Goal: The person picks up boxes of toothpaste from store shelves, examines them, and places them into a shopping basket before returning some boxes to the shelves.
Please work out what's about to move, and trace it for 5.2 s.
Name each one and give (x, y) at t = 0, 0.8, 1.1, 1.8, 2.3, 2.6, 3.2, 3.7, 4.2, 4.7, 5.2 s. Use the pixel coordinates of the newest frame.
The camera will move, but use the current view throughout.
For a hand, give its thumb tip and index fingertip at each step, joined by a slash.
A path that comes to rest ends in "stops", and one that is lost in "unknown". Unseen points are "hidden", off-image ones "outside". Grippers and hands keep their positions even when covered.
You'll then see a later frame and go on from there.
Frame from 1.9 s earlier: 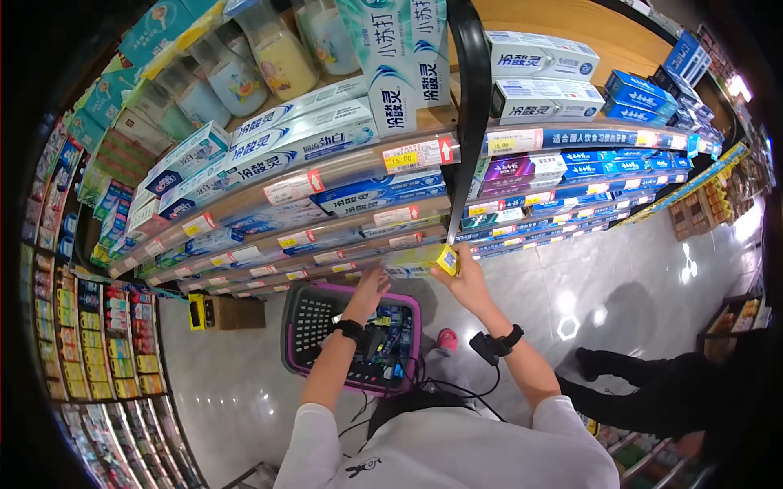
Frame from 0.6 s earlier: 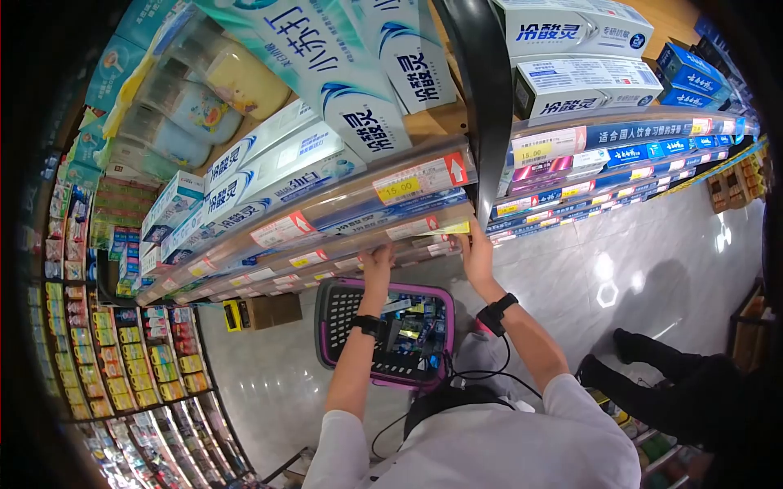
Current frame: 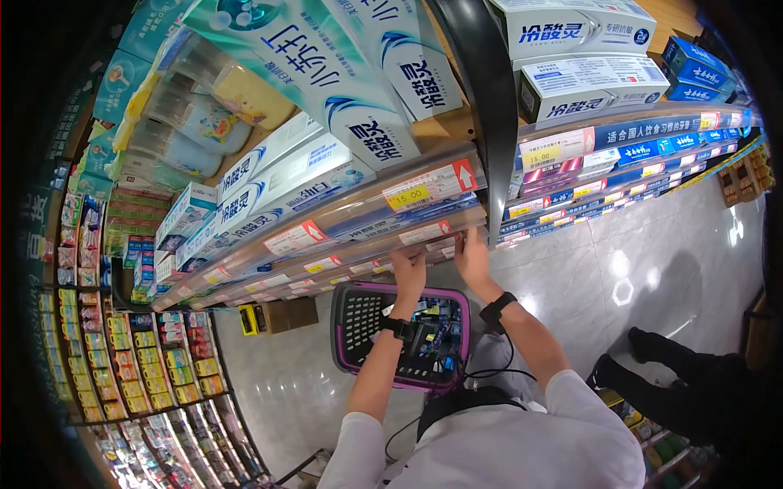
left hand: (419, 253)/(403, 245) (423, 255)/(412, 239) (422, 259)/(410, 243) (382, 399)/(374, 389) (374, 468)/(370, 464) (371, 485)/(369, 482) (357, 471)/(355, 467) (312, 443)/(310, 438) (282, 399)/(281, 392) (328, 360)/(330, 360) (364, 340)/(367, 341)
right hand: (459, 237)/(465, 232) (463, 239)/(470, 221) (463, 246)/(470, 233) (513, 293)/(512, 285) (458, 355)/(460, 349) (410, 396)/(413, 391) (395, 376)/(397, 373) (356, 353)/(359, 351) (393, 387)/(395, 387) (376, 386)/(381, 386) (376, 352)/(377, 356)

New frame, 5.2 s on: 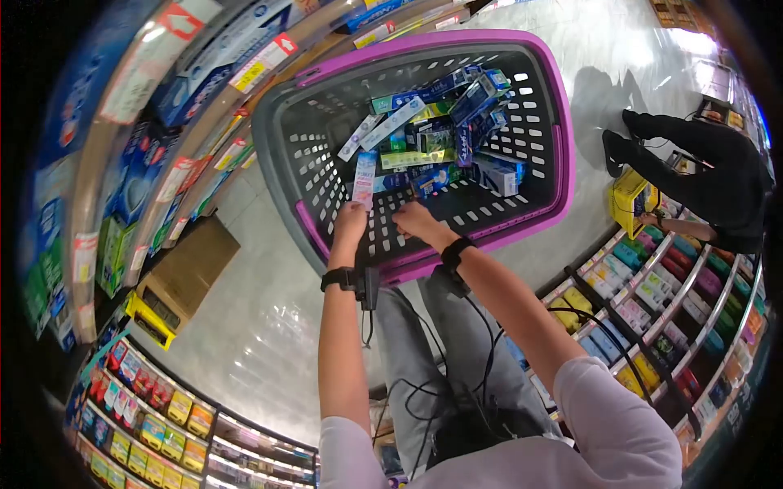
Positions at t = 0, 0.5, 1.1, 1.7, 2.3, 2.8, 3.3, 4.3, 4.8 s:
blue and pink Crest toothpaste box: (363, 180) (365, 179) (365, 176) (370, 176) (375, 180) hidden hidden hidden outside
left hand: (361, 205)/(363, 208) (361, 182)/(352, 187) (365, 192)/(355, 197) (370, 185)/(366, 197) (389, 254)/(357, 249) unknown
right hand: (393, 218)/(397, 225) (376, 199)/(381, 208) (369, 205)/(366, 209) (371, 188)/(375, 197) (372, 182)/(382, 180) unknown

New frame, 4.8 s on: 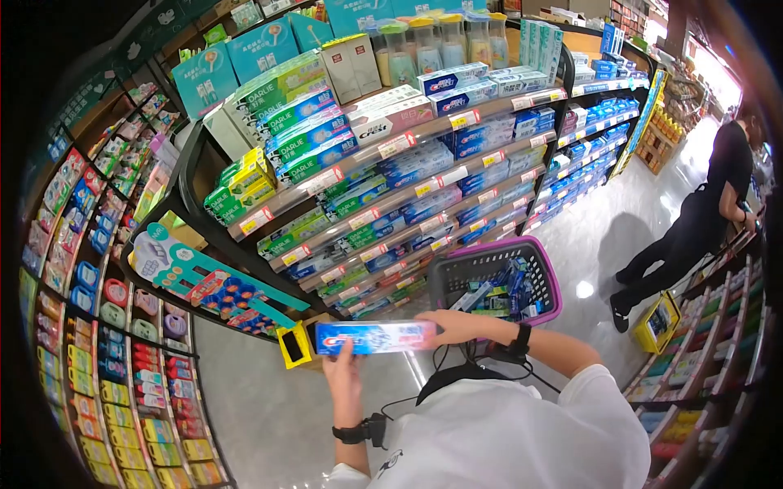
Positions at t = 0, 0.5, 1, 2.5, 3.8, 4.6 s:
blue and pink Crest toothpaste box: (376, 337) (409, 301) (452, 261) (440, 198) stops
left hand: (351, 342)/(339, 334) (385, 310)/(374, 309) (433, 274)/(421, 278) (423, 209)/(409, 206) (416, 226)/(409, 223) (413, 384)/(409, 387)
right hand: (423, 342)/(417, 322) (461, 302)/(460, 294) (491, 243)/(487, 252) (461, 190)/(464, 184) (468, 210)/(469, 201) (565, 345)/(565, 346)

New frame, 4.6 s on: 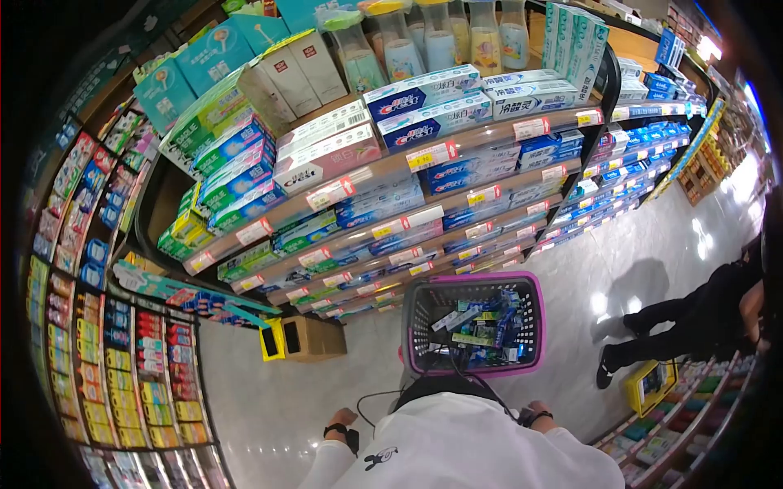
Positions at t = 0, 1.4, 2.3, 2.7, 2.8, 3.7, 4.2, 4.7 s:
left hand: (356, 416)/(354, 416) (322, 449)/(324, 452) (346, 425)/(344, 427) (391, 395)/(389, 393) (402, 387)/(399, 384) (499, 307)/(498, 298) (507, 311)/(506, 303) (471, 303)/(465, 309)
right hand: (528, 409)/(529, 409) (466, 393)/(466, 391) (508, 403)/(506, 403) (535, 365)/(534, 367) (537, 361)/(537, 363) (514, 309)/(520, 310) (510, 301)/(520, 301) (545, 294)/(544, 298)

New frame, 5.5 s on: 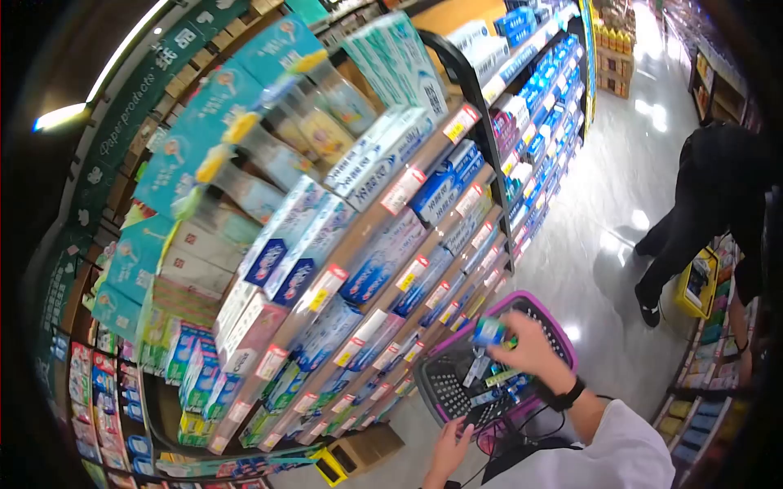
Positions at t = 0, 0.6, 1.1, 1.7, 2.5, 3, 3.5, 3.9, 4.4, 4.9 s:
blue and green Yunnan Baiyao toothpaste box: (493, 334) (394, 449) (364, 473) (409, 472) outside outside outside outside outside outside
left hand: (467, 427)/(461, 419) outside/(371, 482) outside outside outside outside outside outside outside outside
right hand: (495, 349)/(500, 326) outside outside outside outside outside outside outside outside outside

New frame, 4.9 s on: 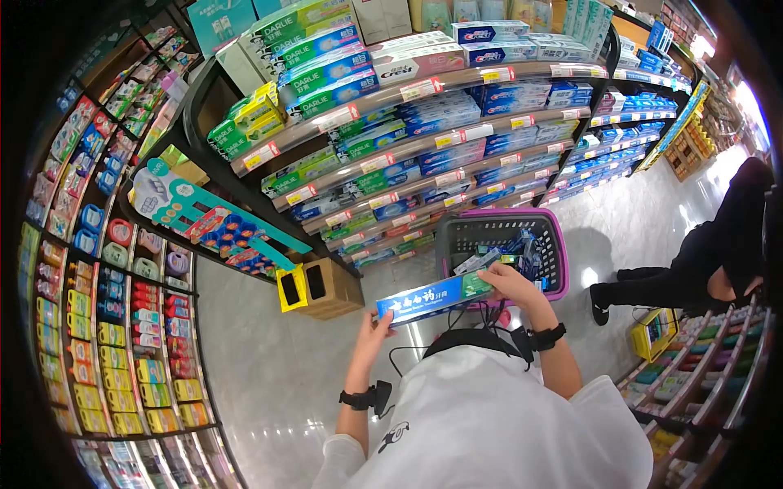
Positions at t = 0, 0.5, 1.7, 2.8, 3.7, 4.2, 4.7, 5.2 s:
blue and green Yunnan Baiyao toothpaste box: (434, 297) (451, 301) (540, 304) (524, 340) (527, 377) (605, 333) (586, 301) (562, 283)
left hand: (388, 312)/(386, 312) (400, 314)/(398, 318) (507, 322)/(488, 309) (481, 357)/(467, 336) (478, 388)/(469, 357) (573, 348)/(559, 325) (554, 321)/(538, 301) (528, 313)/(511, 295)
right hand: (481, 273)/(487, 282) (492, 280)/(499, 289) (582, 291)/(578, 288) (576, 332)/(570, 325) (577, 382)/(574, 368) (642, 330)/(635, 322) (624, 290)/(618, 283) (603, 265)/(599, 257)

